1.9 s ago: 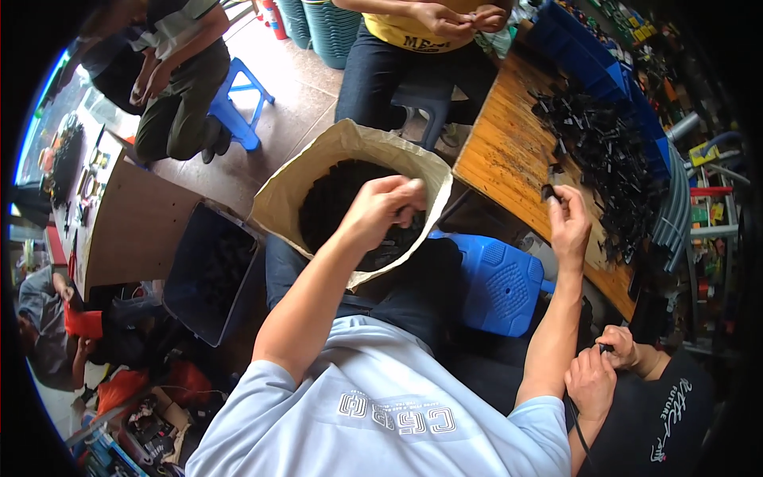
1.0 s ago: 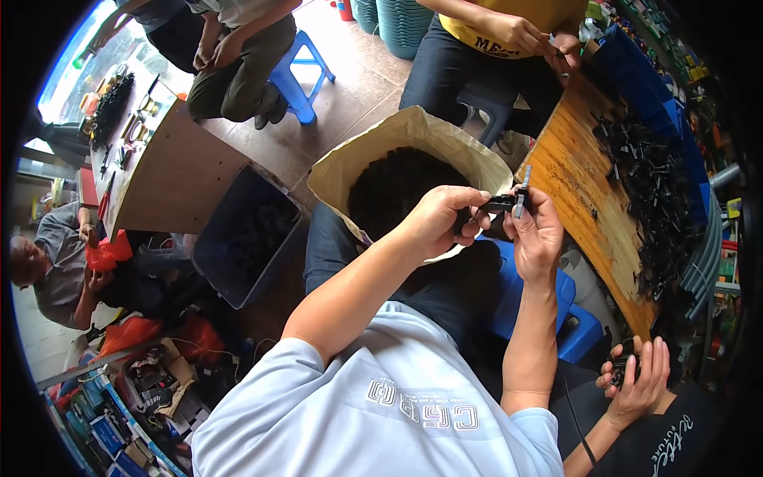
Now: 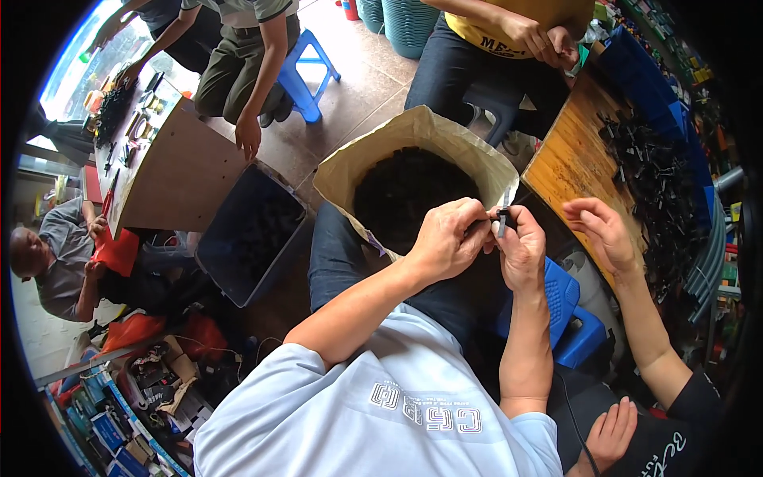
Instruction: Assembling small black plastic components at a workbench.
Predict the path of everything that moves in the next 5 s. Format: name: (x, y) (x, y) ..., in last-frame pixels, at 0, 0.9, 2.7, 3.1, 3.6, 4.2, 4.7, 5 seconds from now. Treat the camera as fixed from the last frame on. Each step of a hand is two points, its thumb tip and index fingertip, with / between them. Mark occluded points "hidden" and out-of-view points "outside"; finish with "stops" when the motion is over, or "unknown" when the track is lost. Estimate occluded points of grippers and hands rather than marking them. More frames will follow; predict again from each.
black plastic clip component: (501, 219) (507, 225) (496, 217) (499, 209) (502, 209) (451, 173) (433, 176) (428, 191)
left hand: (490, 225)/(485, 222) (492, 234)/(495, 218) (495, 215)/(495, 209) (491, 220)/(493, 206) (494, 222)/(495, 212) (456, 175)/(464, 167) (433, 155)/(447, 150) (440, 167)/(434, 168)
right hand: (500, 220)/(494, 213) (498, 228)/(497, 226) (503, 219)/(500, 214) (504, 221)/(499, 216) (507, 219)/(504, 217) (614, 158)/(631, 153) (612, 196)/(613, 188) (630, 213)/(632, 206)

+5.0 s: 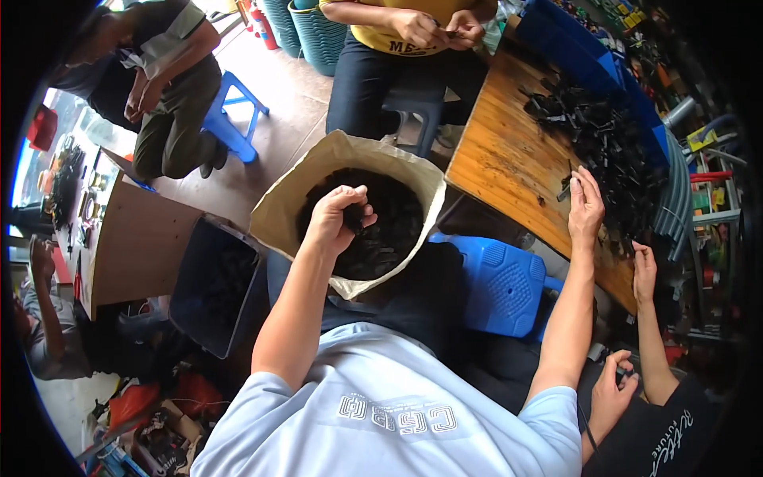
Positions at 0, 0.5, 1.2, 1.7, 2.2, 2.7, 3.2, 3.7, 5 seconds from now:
black plastic clip component: (566, 186) (505, 195) (441, 214) (438, 220) (417, 220) (413, 231) (408, 236) (358, 231) hidden
black plastic clip component: hidden (553, 164) (553, 164) (553, 164) (553, 164) (553, 164) (553, 164) (546, 161) (417, 224)
left hand: (361, 189)/(356, 191) (466, 220)/(462, 195) (442, 234)/(443, 217) (430, 227)/(432, 222) (416, 229)/(416, 213) (410, 235)/(415, 225) (409, 247)/(414, 234) (360, 201)/(367, 207) (416, 229)/(411, 227)
right hand: (573, 180)/(574, 173) (529, 180)/(524, 173) (450, 220)/(447, 202) (448, 217)/(437, 209) (424, 218)/(422, 213) (418, 222)/(423, 227) (417, 245)/(419, 248) (547, 170)/(550, 161) (428, 226)/(419, 218)

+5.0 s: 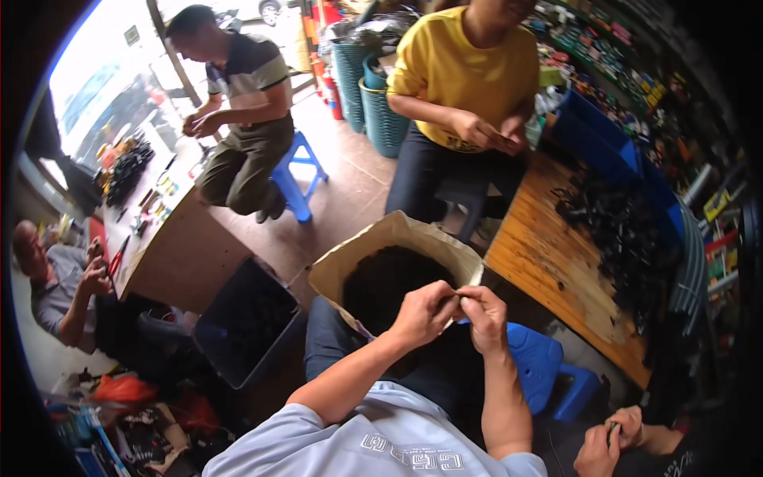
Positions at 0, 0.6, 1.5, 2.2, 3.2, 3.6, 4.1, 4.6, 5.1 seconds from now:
black plastic clip component: (457, 297) (452, 300) (389, 285) (403, 288) hidden hidden hidden hidden hidden
black plastic clip component: hidden hidden hidden hidden hidden (562, 270) (475, 298) (461, 296) (453, 296)
left hand: (456, 300)/(452, 298) (450, 309)/(452, 299) (393, 267)/(396, 271) (409, 272)/(413, 276) (414, 279)/(419, 282) (434, 286)/(437, 289) (475, 307)/(474, 296) (458, 300)/(457, 298) (446, 295)/(451, 297)
right hand: (465, 299)/(459, 293) (458, 307)/(455, 305) (615, 226)/(624, 225) (588, 250)/(592, 246) (559, 274)/(555, 261) (568, 266)/(564, 264) (490, 301)/(485, 296) (466, 297)/(463, 294) (455, 304)/(453, 299)

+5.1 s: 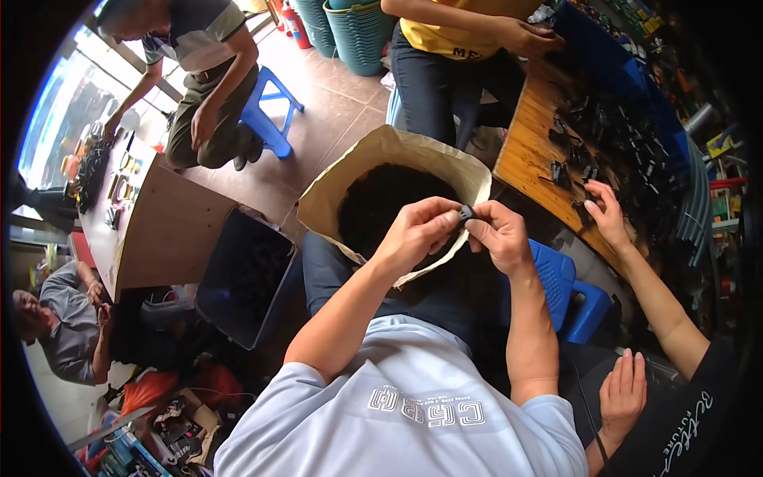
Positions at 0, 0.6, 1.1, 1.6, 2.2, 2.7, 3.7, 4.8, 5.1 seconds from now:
black plastic clip component: hidden hidden (567, 171) (496, 203) (469, 213) (471, 211) (469, 222) (420, 211) hidden
black plastic clip component: (558, 174) (558, 174) (558, 174) (558, 174) (558, 174) (558, 174) (558, 174) (541, 180) (480, 206)
left hand: (458, 214)/(463, 215) (457, 209)/(468, 203) (447, 195)/(451, 183) (488, 211)/(489, 201) (477, 216)/(471, 215) (467, 210)/(466, 216) (466, 235)/(467, 220) (423, 207)/(424, 197) (476, 219)/(471, 207)
right hand: (467, 223)/(464, 218) (532, 192)/(535, 183) (577, 175)/(570, 170) (512, 194)/(504, 190) (481, 214)/(475, 208) (479, 220)/(473, 208) (474, 228)/(473, 238) (544, 163)/(548, 151) (496, 201)/(487, 195)

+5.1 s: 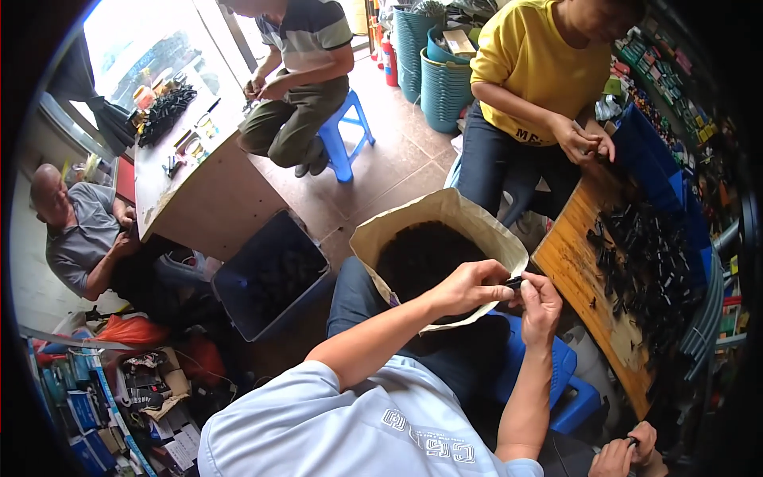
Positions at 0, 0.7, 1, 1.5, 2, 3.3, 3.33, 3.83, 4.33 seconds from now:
black plastic clip component: (514, 283) (501, 282) (498, 283) (507, 292) (479, 283) hidden hidden hidden hidden
black plastic clip component: hidden hidden hidden hidden (607, 283) (520, 286) (520, 286) (513, 287) (511, 290)
left hand: (508, 293)/(505, 281) (501, 291)/(502, 282) (498, 288)/(495, 285) (501, 300)/(507, 291) (496, 266)/(496, 269) (518, 290)/(517, 283) (519, 291)/(517, 285) (512, 286)/(507, 288) (503, 300)/(503, 289)
right hand: (528, 282)/(522, 274) (505, 288)/(503, 280) (506, 287)/(502, 280) (507, 299)/(505, 298) (595, 283)/(603, 277) (529, 292)/(525, 284) (528, 292)/(524, 285) (521, 293)/(515, 286) (515, 300)/(511, 298)

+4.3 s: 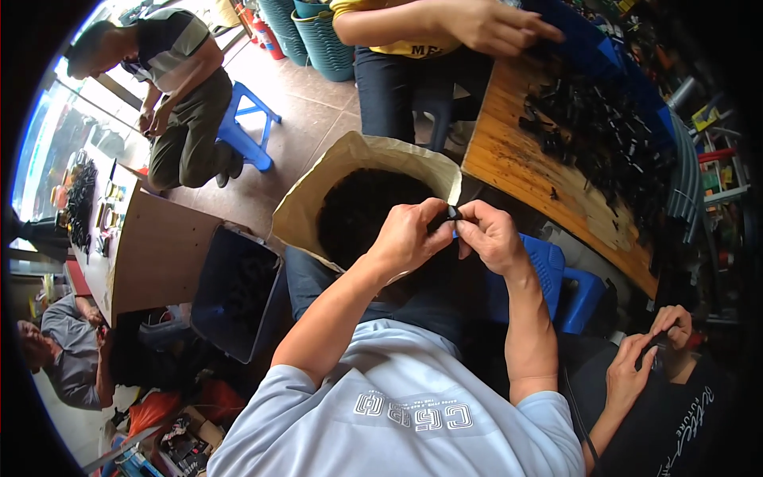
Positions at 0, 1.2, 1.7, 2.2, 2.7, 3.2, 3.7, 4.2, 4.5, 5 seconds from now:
black plastic clip component: hidden (501, 195) (465, 200) (454, 209) (451, 213) (384, 233) hidden hidden hidden hidden
black plastic clip component: hidden (522, 159) (522, 159) (522, 159) (522, 159) (491, 182) (460, 204) (452, 207) (451, 208) (455, 212)
left hand: (445, 228)/(442, 215) (464, 208)/(463, 193) (464, 208)/(459, 205) (454, 212)/(448, 212) (444, 227)/(441, 218) (393, 206)/(394, 211) (458, 217)/(449, 191) (449, 212)/(444, 206) (442, 204)/(442, 207) (449, 225)/(448, 211)
right hand: (459, 223)/(454, 223) (522, 197)/(514, 188) (477, 202)/(467, 193) (467, 210)/(459, 201) (462, 225)/(456, 223) (454, 115)/(430, 143) (481, 205)/(474, 196) (460, 209)/(455, 200) (462, 213)/(458, 208) (462, 221)/(459, 220)

